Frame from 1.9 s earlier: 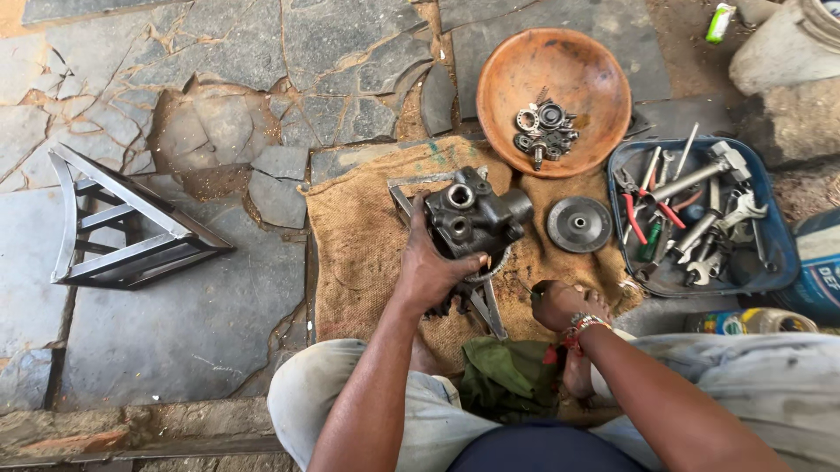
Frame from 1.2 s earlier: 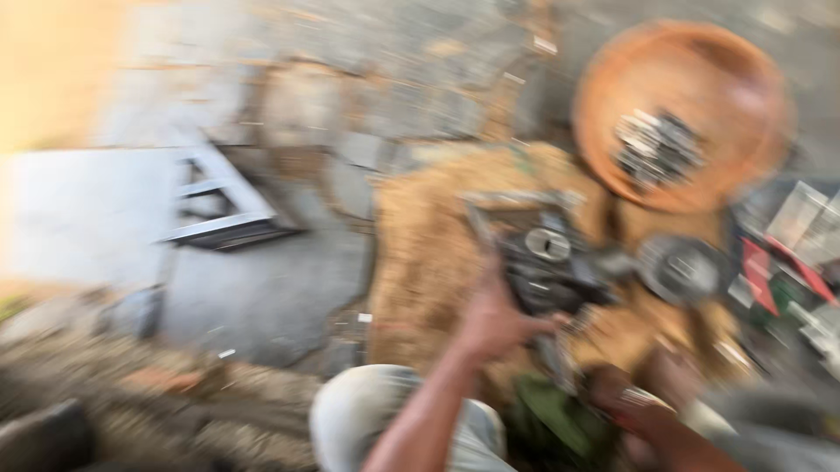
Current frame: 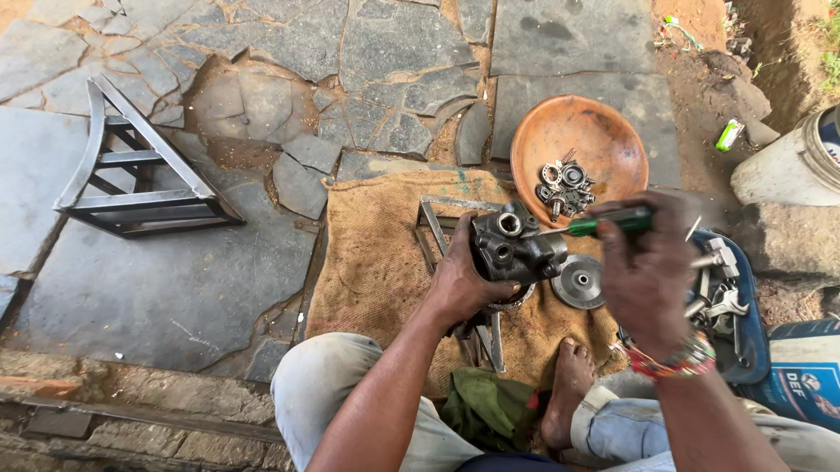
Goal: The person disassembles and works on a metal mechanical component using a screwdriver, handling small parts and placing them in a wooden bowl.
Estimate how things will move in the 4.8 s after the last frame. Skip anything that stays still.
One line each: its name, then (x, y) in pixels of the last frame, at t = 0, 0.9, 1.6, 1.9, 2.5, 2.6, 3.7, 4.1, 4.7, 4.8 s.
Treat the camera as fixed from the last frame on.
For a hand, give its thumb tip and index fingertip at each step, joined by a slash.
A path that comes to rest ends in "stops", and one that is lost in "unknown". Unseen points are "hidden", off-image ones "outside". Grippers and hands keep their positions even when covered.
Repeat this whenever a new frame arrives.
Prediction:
green-handled screwdriver: (591, 226) (590, 233) (598, 281) (609, 280) (623, 271) (583, 259) (636, 267) (607, 269) (616, 263) (631, 263)
right hand: (610, 214)/(636, 197) (633, 226)/(656, 211) (594, 296)/(624, 292) (605, 291)/(640, 286) (616, 281)/(649, 271) (594, 272)/(624, 260) (663, 256)/(657, 255) (633, 266)/(637, 254) (675, 258)/(640, 255) (704, 262)/(643, 267)

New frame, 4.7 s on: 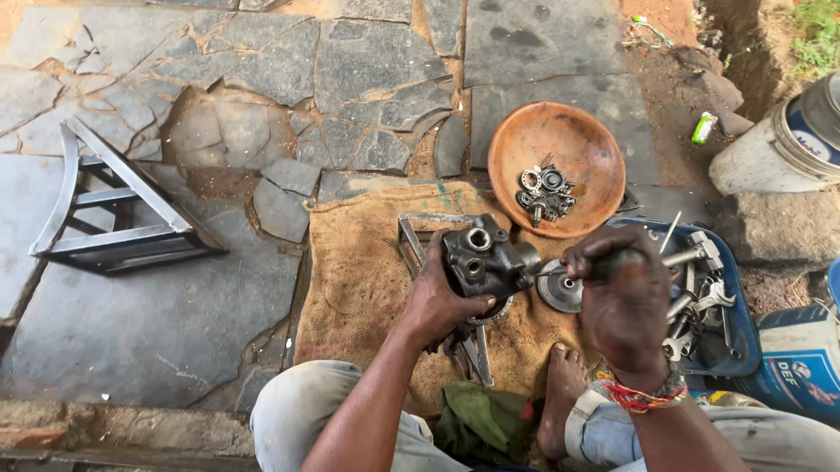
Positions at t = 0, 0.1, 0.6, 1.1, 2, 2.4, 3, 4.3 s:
green-handled screwdriver: (577, 267) (592, 267) (588, 279) (585, 274) (583, 274) (547, 273) (574, 262) (537, 257)
right hand: (631, 259)/(599, 258) (657, 261)/(603, 270) (626, 279)/(591, 278) (632, 277)/(589, 283) (636, 262)/(591, 279) (581, 247)/(548, 267) (622, 240)/(576, 261) (555, 234)/(522, 256)

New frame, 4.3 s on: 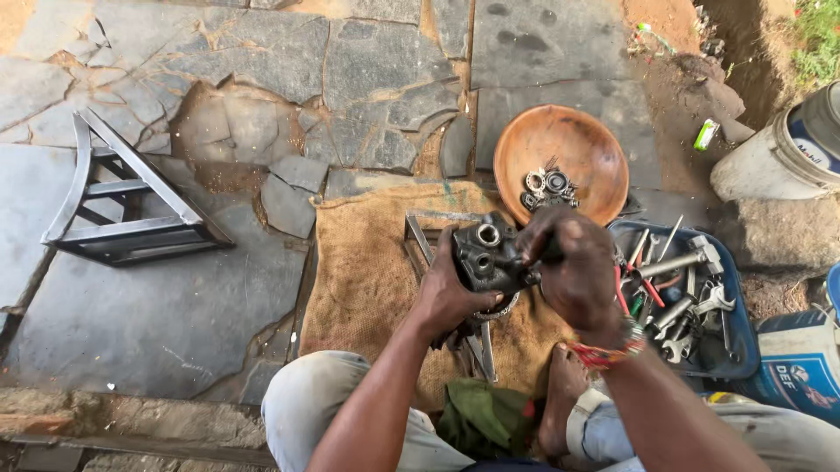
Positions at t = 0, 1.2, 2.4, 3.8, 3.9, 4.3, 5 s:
green-handled screwdriver: (546, 252) (535, 314) (562, 286) (530, 291) (531, 294) (525, 288) (546, 267)
right hand: (564, 228)/(531, 250) (547, 338)/(539, 309) (574, 306)/(558, 278) (540, 317)/(531, 286) (539, 316)/(530, 285) (533, 310)/(521, 278) (561, 280)/(538, 258)

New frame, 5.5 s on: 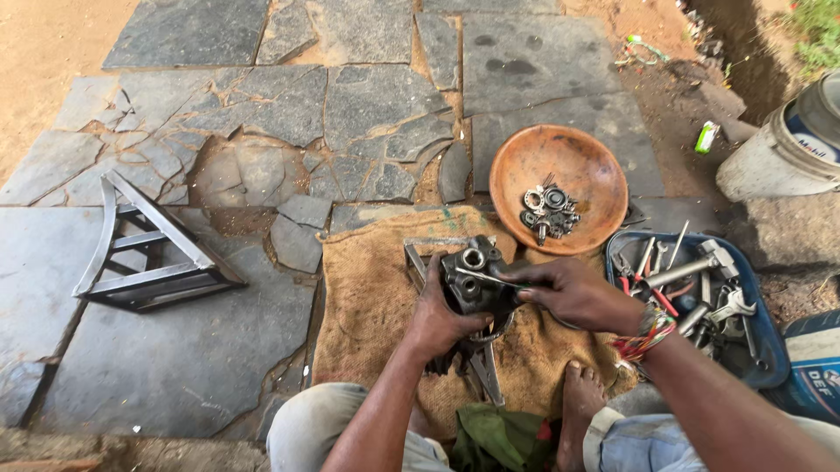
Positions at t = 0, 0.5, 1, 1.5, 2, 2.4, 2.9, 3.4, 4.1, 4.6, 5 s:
black metal pump housing: (478, 279) (484, 277) (484, 276) (481, 277) (476, 281) (476, 282) (476, 282) (476, 282) (500, 267) (501, 284) (480, 287)
green-handled screwdriver: (512, 285) (519, 332) (512, 326) (502, 301) (557, 277) (462, 347) (553, 310) (516, 235) (488, 243) (489, 246) (476, 243)
small black rag: (444, 359) (445, 360) (446, 360) (444, 361) (437, 362) (413, 305) (395, 292) (413, 237) (481, 230) (485, 256) (479, 262)
left hand: (490, 322)/(432, 251) (492, 323)/(433, 249) (491, 322)/(433, 248) (490, 320)/(430, 251) (490, 324)/(427, 253) (381, 268)/(372, 256) (370, 266)/(371, 268) (415, 227)/(402, 226) (493, 239)/(487, 231) (489, 262)/(490, 252) (480, 251)/(472, 250)
right hand: (520, 296)/(498, 272) (528, 355)/(528, 314) (513, 332)/(509, 305) (504, 317)/(507, 282) (557, 298)/(559, 273) (463, 363)/(460, 332) (550, 324)/(537, 289) (512, 244)/(512, 241) (487, 252)/(490, 247) (485, 255)/(491, 250) (472, 256)/(479, 251)

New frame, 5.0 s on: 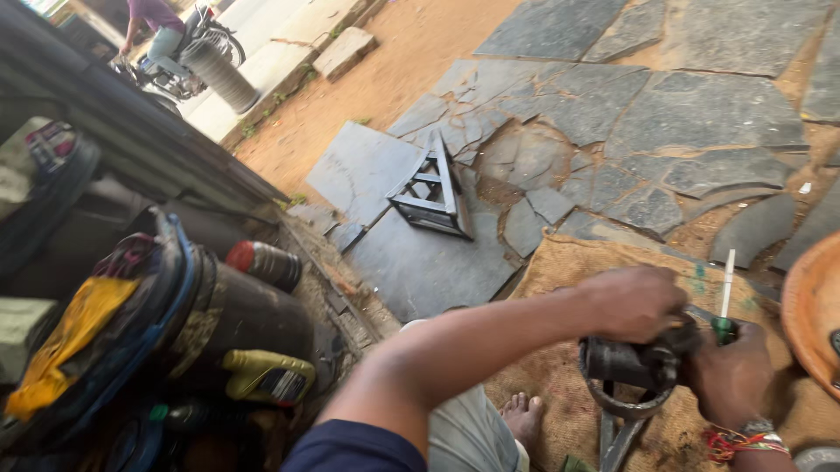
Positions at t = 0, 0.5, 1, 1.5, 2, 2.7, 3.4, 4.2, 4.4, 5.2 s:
black metal pump housing: (643, 354) (646, 333) (651, 336) (653, 336) (656, 336) (655, 339) (645, 335) (627, 322) (626, 325) (620, 324)
green-handled screwdriver: (723, 321) (712, 312) (709, 318) (707, 317) (705, 319) (721, 313) (727, 336) (633, 303) stops
small black rag: (672, 332) (619, 319) (623, 337) (625, 343) (627, 346) (614, 328) (618, 339) (609, 340) stops
left hand: (678, 319)/(673, 313) (617, 317)/(618, 308) (636, 328)/(624, 324) (643, 334)/(623, 327) (633, 334)/(636, 321) (624, 334)/(629, 324) (633, 340)/(623, 331) (629, 379)/(625, 299) stops
right hand: (701, 333)/(725, 335) (695, 322)/(715, 322) (690, 322)/(717, 320) (688, 325)/(715, 323) (695, 329)/(710, 323) (705, 321)/(723, 308) (717, 339)/(742, 328) (654, 314)/(640, 302) (654, 296)/(637, 289) (648, 290)/(636, 300)

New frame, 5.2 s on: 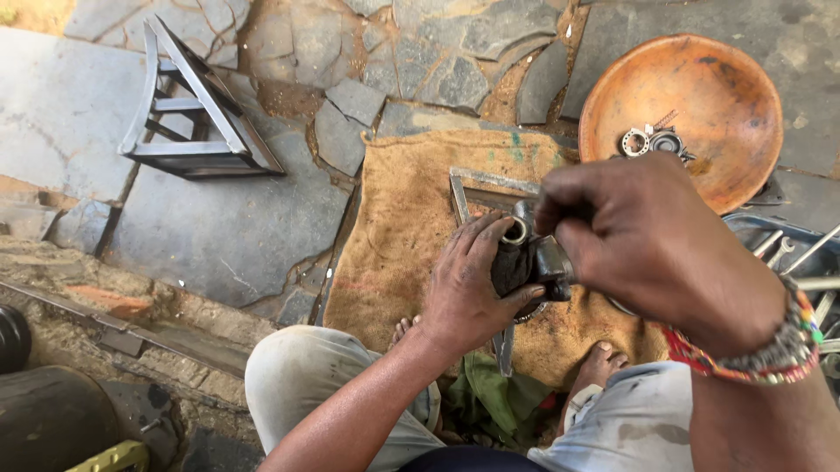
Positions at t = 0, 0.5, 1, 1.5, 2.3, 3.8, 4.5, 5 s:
black metal pump housing: (530, 258) (527, 266) (525, 258) (533, 273) (542, 264) (550, 260) (533, 271) (539, 254)
green-handled screwdriver: (546, 236) (577, 238) (601, 239) (688, 219) (615, 286) (667, 225) (638, 218) (579, 210)
small black rag: (509, 269) (505, 268) (497, 270) (489, 257) (510, 270) (526, 261) (536, 242) hidden
left hand: (539, 296)/(507, 218) (532, 295)/(503, 218) (528, 296)/(494, 216) (500, 269)/(494, 209) (521, 278)/(517, 248) (535, 264)/(537, 240) (529, 237)/(542, 234) (570, 219)/(575, 208)
right hand: (563, 221)/(551, 235) (528, 204)/(509, 207) (621, 238)/(608, 225) (724, 229)/(711, 201) (629, 311)/(629, 279) (686, 235)/(683, 215) (653, 239)/(654, 218) (589, 222)/(587, 210)

